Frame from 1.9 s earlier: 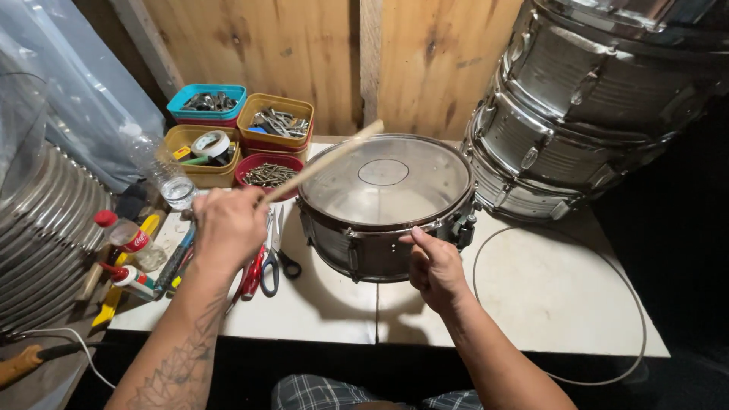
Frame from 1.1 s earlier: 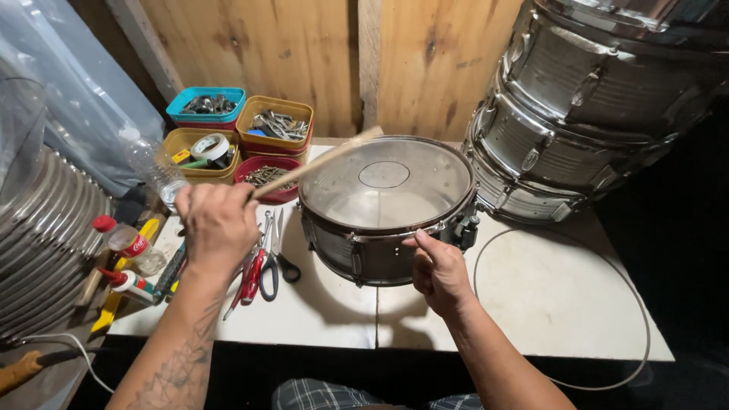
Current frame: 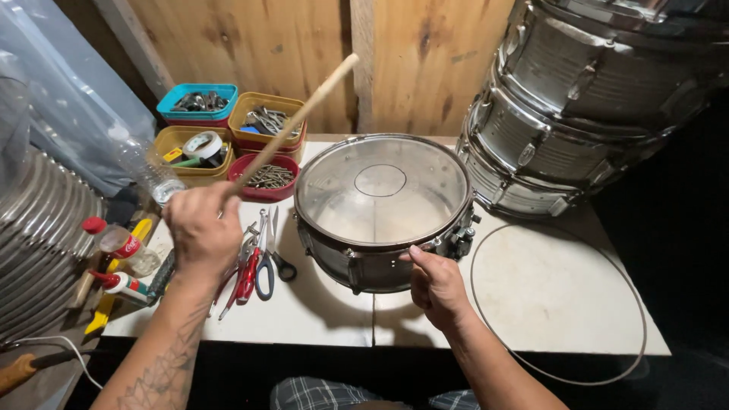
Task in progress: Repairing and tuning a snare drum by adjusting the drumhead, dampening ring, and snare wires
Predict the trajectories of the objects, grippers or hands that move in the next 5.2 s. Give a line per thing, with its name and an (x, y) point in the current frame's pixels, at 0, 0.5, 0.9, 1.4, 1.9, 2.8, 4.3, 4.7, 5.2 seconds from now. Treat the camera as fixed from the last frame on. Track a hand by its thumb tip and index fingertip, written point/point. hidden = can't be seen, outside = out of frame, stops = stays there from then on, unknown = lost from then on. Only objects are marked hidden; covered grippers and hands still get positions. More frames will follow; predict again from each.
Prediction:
wooden drumstick: (271, 150) (301, 207) (309, 225) (306, 267) (245, 250) (222, 272) stops
left hand: (235, 204)/(232, 194) (264, 236)/(259, 220) (276, 259)/(275, 244) (281, 289)/(284, 270) (222, 301)/(219, 279) (331, 300)/(333, 304) (278, 279)/(277, 271) (377, 233)/(382, 211) (386, 211)/(383, 188)
right hand: (412, 248)/(401, 257) (410, 266)/(402, 277) (411, 281)/(404, 296) (414, 284)/(413, 300) (447, 290)/(427, 303) (447, 259)/(444, 252) (401, 248)/(417, 262) (396, 242)/(396, 236) (402, 248)/(395, 238)

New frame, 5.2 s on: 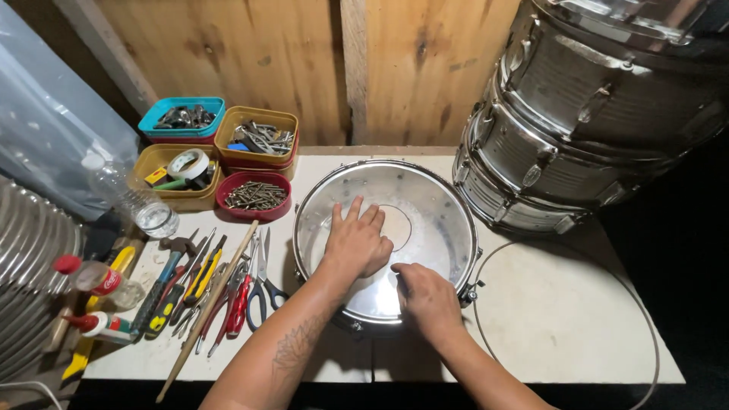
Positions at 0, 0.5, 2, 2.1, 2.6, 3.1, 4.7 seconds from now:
left hand: (384, 240)/(381, 212) (392, 253)/(384, 223) (395, 271)/(401, 245) (378, 267)/(385, 245) (439, 358)/(443, 310) (471, 351)/(467, 285) (321, 360)/(317, 335)
right hand: (402, 280)/(394, 269) (408, 275)/(401, 265) (420, 275)/(421, 289) (420, 273)/(422, 288) (428, 287)/(438, 254) (476, 312)/(435, 271) (335, 407)/(328, 380)

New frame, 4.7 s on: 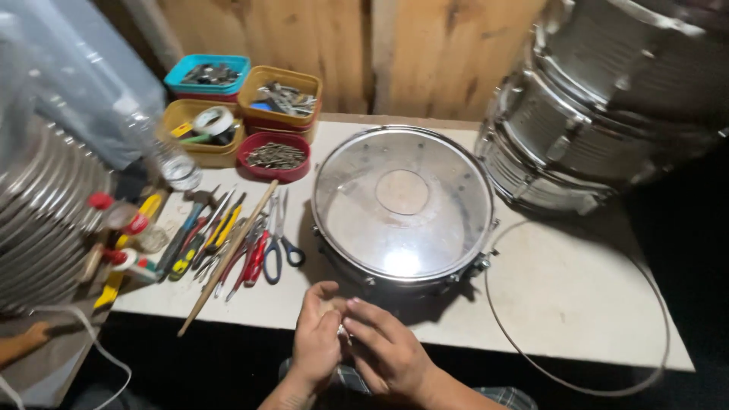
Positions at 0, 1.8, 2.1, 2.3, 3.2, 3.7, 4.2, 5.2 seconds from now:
metal snare drum with clear head: (402, 211) (402, 211) (402, 211) (402, 211) (402, 211) (400, 205) (393, 190) (376, 196)
wooden drumstick: (231, 254) (231, 254) (231, 254) (231, 254) (232, 252) (220, 241) (325, 300) (328, 311)
right hand: (351, 348)/(347, 322) (289, 397)/(275, 383) (307, 383)/(308, 378) (320, 353)/(340, 363) (493, 221)/(496, 222) (489, 181)/(492, 208) (499, 164)/(501, 165) (491, 178)/(495, 173)

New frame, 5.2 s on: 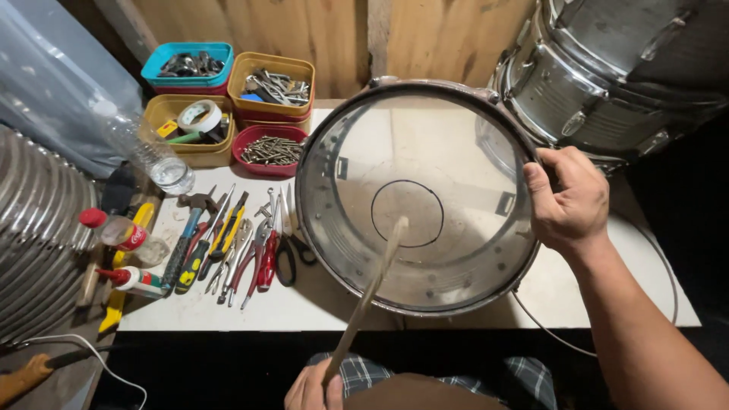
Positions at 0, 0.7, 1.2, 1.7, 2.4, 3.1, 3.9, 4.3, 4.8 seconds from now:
metal snare drum with clear head: (419, 198) (407, 211) (405, 244) (415, 253) (414, 258) (417, 259) (467, 196) (479, 193) (482, 192)
wooden drumstick: (359, 315) (292, 299) (298, 286) (301, 296) (300, 294) (297, 294) (287, 185) (363, 163) (367, 181)
left hand: (334, 377)/(333, 362) (322, 357)/(316, 357) (321, 339)/(317, 324) (341, 326)/(331, 311) (346, 330)/(325, 313) (346, 337)/(321, 326) (360, 249)/(365, 246) (410, 232)/(401, 224) (414, 242)/(403, 237)
right hand: (531, 168)/(532, 162) (500, 211)/(513, 167) (510, 221)/(532, 193) (521, 248)/(526, 227) (446, 245)/(424, 232) (424, 335)/(418, 275) (533, 143)/(539, 122) (563, 142)/(571, 123) (568, 142)/(574, 127)

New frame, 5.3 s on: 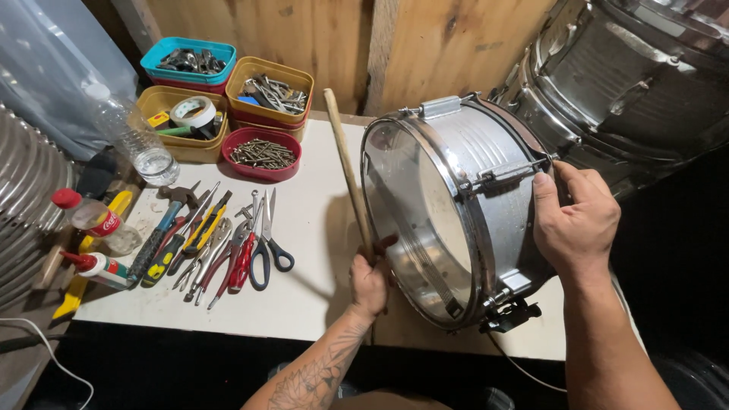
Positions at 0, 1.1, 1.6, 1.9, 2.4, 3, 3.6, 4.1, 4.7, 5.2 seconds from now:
metal snare drum with clear head: (459, 213) (449, 199) (447, 200) (446, 200) (447, 200) (446, 194) (448, 198) (449, 202) (453, 199) (448, 186)
wooden drumstick: (357, 196) (268, 245) (259, 247) (260, 245) (263, 248) (270, 241) (265, 246) (255, 257) (258, 294) (256, 311)
left hand: (386, 256)/(388, 243) (264, 285)/(261, 260) (248, 278)/(250, 261) (249, 278)/(250, 261) (259, 284)/(249, 268) (270, 284)/(255, 264) (264, 288)/(255, 267) (239, 291)/(240, 275) (259, 352)/(255, 350) (253, 377)/(251, 377)
right hand: (543, 176)/(550, 161) (526, 173)/(534, 160) (527, 174)/(531, 162) (527, 175)/(532, 163) (526, 175)/(535, 161) (526, 172)/(533, 160) (526, 174)/(534, 160) (519, 171)/(532, 161) (506, 127)/(507, 137) (485, 102)/(490, 124)

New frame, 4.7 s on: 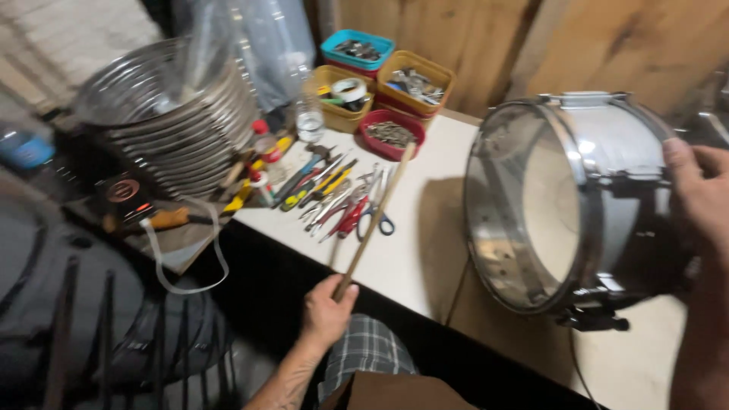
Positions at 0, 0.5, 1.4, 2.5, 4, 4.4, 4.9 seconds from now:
metal snare drum with clear head: (579, 207) (575, 198) (536, 239) (522, 253) (537, 233) (530, 208) (536, 173)
wooden drumstick: (367, 239) (362, 251) (343, 214) (400, 244) (303, 229) (318, 207) (318, 207)
left hand: (353, 287)/(350, 285) (344, 304)/(341, 304) (325, 264)/(320, 254) (387, 253)/(380, 247) (297, 247)/(299, 225) (352, 222)/(352, 213) (378, 262)/(381, 248)
right hand: (670, 140)/(667, 155) (647, 115)/(648, 141) (530, 300)/(509, 270) (499, 334)/(492, 318) (561, 281)/(536, 251) (540, 220)/(540, 204) (561, 113)/(567, 101)

